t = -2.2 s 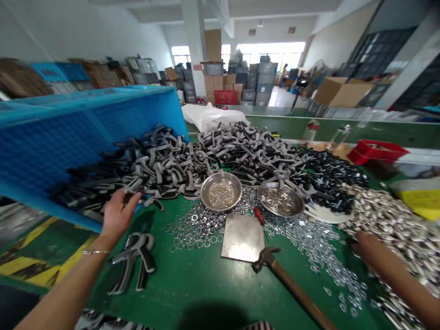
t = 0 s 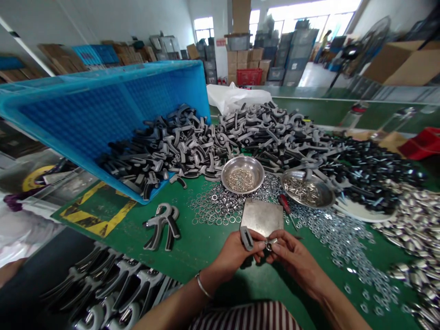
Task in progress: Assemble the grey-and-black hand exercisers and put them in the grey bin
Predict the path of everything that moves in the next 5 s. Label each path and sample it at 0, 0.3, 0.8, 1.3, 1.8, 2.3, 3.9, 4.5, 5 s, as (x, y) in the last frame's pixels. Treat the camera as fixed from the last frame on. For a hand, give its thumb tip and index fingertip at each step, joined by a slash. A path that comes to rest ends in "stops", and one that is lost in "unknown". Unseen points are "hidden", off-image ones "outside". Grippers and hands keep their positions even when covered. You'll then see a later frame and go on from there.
grey-and-black short exerciser handle: (247, 240) (252, 252) (243, 254) (244, 233) (262, 266) (207, 221) (258, 229) (253, 231) (257, 231)
silver metal spring housing: (271, 245) (270, 243) (269, 243) (268, 239) (266, 245) (204, 213) (253, 212) (246, 214) (255, 217)
black adjustment knob screw: hidden hidden hidden hidden hidden hidden (341, 197) (271, 231) (269, 232)
left hand: (268, 245)/(266, 243) (270, 255)/(268, 251) (262, 255)/(265, 250) (244, 242)/(249, 223) (269, 287)/(272, 265) (212, 212)/(214, 219) (263, 213)/(264, 222) (255, 216)/(258, 223) (261, 221)/(259, 226)
right hand: (274, 245)/(270, 240) (274, 247)/(270, 240) (271, 246)/(268, 238) (272, 241)/(272, 236) (268, 243)/(266, 243) (235, 215)/(233, 221) (341, 200)/(350, 201) (277, 234)/(275, 228) (275, 231)/(271, 237)

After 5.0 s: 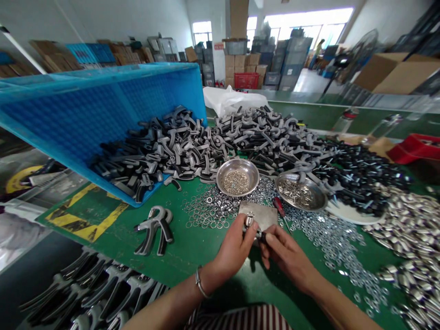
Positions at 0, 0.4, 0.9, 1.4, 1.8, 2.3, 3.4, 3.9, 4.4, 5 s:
grey-and-black short exerciser handle: (251, 235) (250, 237) (245, 237) (248, 239) (250, 238) (252, 234) (257, 220) (257, 220) (263, 218) (261, 222)
silver metal spring housing: (249, 220) (254, 229) (243, 226) (254, 235) (254, 234) (252, 224) hidden (268, 209) (269, 208) (269, 216)
black adjustment knob screw: (262, 236) (260, 245) (257, 243) (259, 245) (259, 244) (262, 241) hidden hidden hidden hidden
wooden-handled claw hammer: hidden hidden hidden hidden hidden hidden (308, 254) (307, 250) (307, 243) (304, 225)
left hand: (255, 224)/(253, 229) (257, 235)/(255, 236) (250, 228)/(248, 233) (256, 234)/(257, 235) (256, 232)/(256, 234) (256, 226)/(257, 230) (292, 191)/(295, 191) (262, 208)/(260, 210) (262, 208)/(260, 210) (265, 234)/(256, 203)
right hand: (268, 234)/(264, 240) (263, 234)/(256, 269) (253, 248)/(255, 252) (260, 237)/(255, 266) (260, 236)/(256, 259) (260, 245)/(262, 255) (310, 272)/(305, 272) (306, 260)/(306, 262) (306, 256)/(308, 249) (306, 239)/(296, 222)

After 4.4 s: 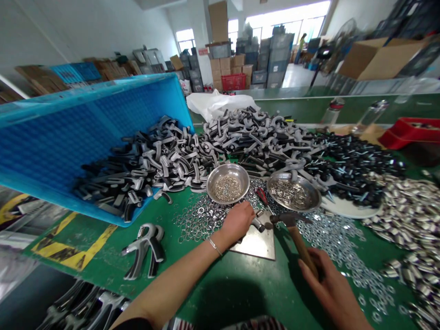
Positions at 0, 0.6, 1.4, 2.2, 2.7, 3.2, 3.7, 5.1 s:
grey-and-black short exerciser handle: (256, 224) (254, 229) (258, 245) (263, 262) (266, 274) (254, 284) (253, 283) (253, 246)
silver metal spring housing: (261, 214) (262, 221) (272, 237) (266, 242) (263, 245) (248, 245) (260, 251) (256, 232)
wooden-handled claw hammer: (301, 247) (294, 230) (296, 245) stops
grey-and-black hooked exerciser handle: hidden hidden hidden (269, 156) (224, 244) (233, 268) (241, 260) (241, 247)
left hand: (254, 214)/(252, 216) (259, 242)/(247, 209) (263, 271)/(254, 230) (277, 157)/(277, 160) (232, 237)/(236, 223) (237, 245)/(250, 255) (249, 263)/(250, 258) (283, 189)/(283, 191)
right hand: (302, 263)/(304, 253) (297, 246)/(287, 227) (276, 240)/(267, 233) unknown

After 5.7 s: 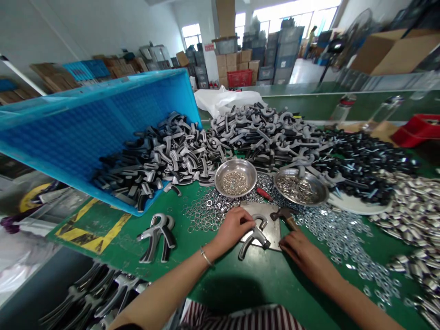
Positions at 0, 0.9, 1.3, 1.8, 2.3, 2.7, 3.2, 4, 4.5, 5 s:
wooden-handled claw hammer: (301, 240) hidden hidden (304, 241) (297, 237) (298, 247) (303, 248) (311, 249) stops
grey-and-black hooked exerciser handle: (247, 238) (249, 240) (248, 234) (248, 235) (249, 236) (250, 235) (253, 231) (248, 230) stops
red-handled screwdriver: (265, 195) (265, 195) (265, 195) (265, 195) (265, 195) (265, 195) (264, 194) (270, 206) (258, 206) (276, 202)
left hand: (254, 223)/(252, 226) (260, 234)/(256, 231) (255, 241)/(258, 228) (253, 240)/(258, 229) (254, 242)/(258, 228) (255, 239)/(254, 214) (260, 236)/(255, 217) (254, 233)/(250, 219) (254, 232)/(250, 219) (255, 237)/(250, 220)
right hand: (282, 249)/(281, 253) (279, 229)/(278, 232) (267, 216)/(268, 222) (289, 229)/(295, 227) (292, 241)/(296, 243) (293, 245)/(294, 250) (272, 201)/(267, 200) (263, 204)/(265, 204) (254, 208)/(258, 211) (274, 205)/(279, 207)

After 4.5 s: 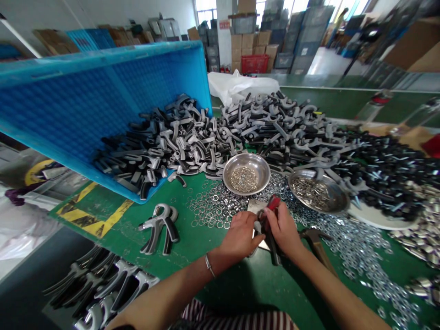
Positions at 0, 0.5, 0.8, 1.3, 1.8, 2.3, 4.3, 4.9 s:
wooden-handled claw hammer: (326, 262) (326, 262) (326, 262) (326, 262) (326, 262) (326, 262) (328, 268) (298, 242)
red-handled screwdriver: (271, 208) (290, 205) hidden hidden hidden (278, 201) stops
left hand: (264, 235)/(260, 221) (265, 241)/(260, 222) (240, 187)/(240, 187) (238, 178)/(238, 179) (262, 225)/(259, 225) (266, 227)/(262, 226) unknown
right hand: (267, 211)/(270, 213) (288, 209)/(292, 212) (279, 199)/(279, 201) (244, 185)/(245, 178) (260, 194)/(260, 197) (272, 226)/(270, 229) (315, 260)/(310, 247) (296, 250)/(293, 258)

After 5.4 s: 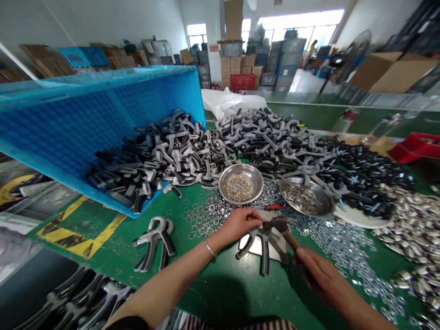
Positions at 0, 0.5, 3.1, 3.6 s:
wooden-handled claw hammer: (296, 248) (310, 256) (343, 327) (343, 327)
grey-and-black short exerciser handle: hidden hidden (170, 198) (160, 226)
silver metal spring housing: hidden hidden (429, 316) (395, 267)
left hand: (261, 221)/(261, 220) (263, 217)/(262, 219) (184, 186)/(174, 189) (162, 222)/(165, 209)
right hand: (296, 249)/(295, 268) (308, 254)/(299, 267) (425, 325)/(402, 308) (375, 273)/(366, 267)

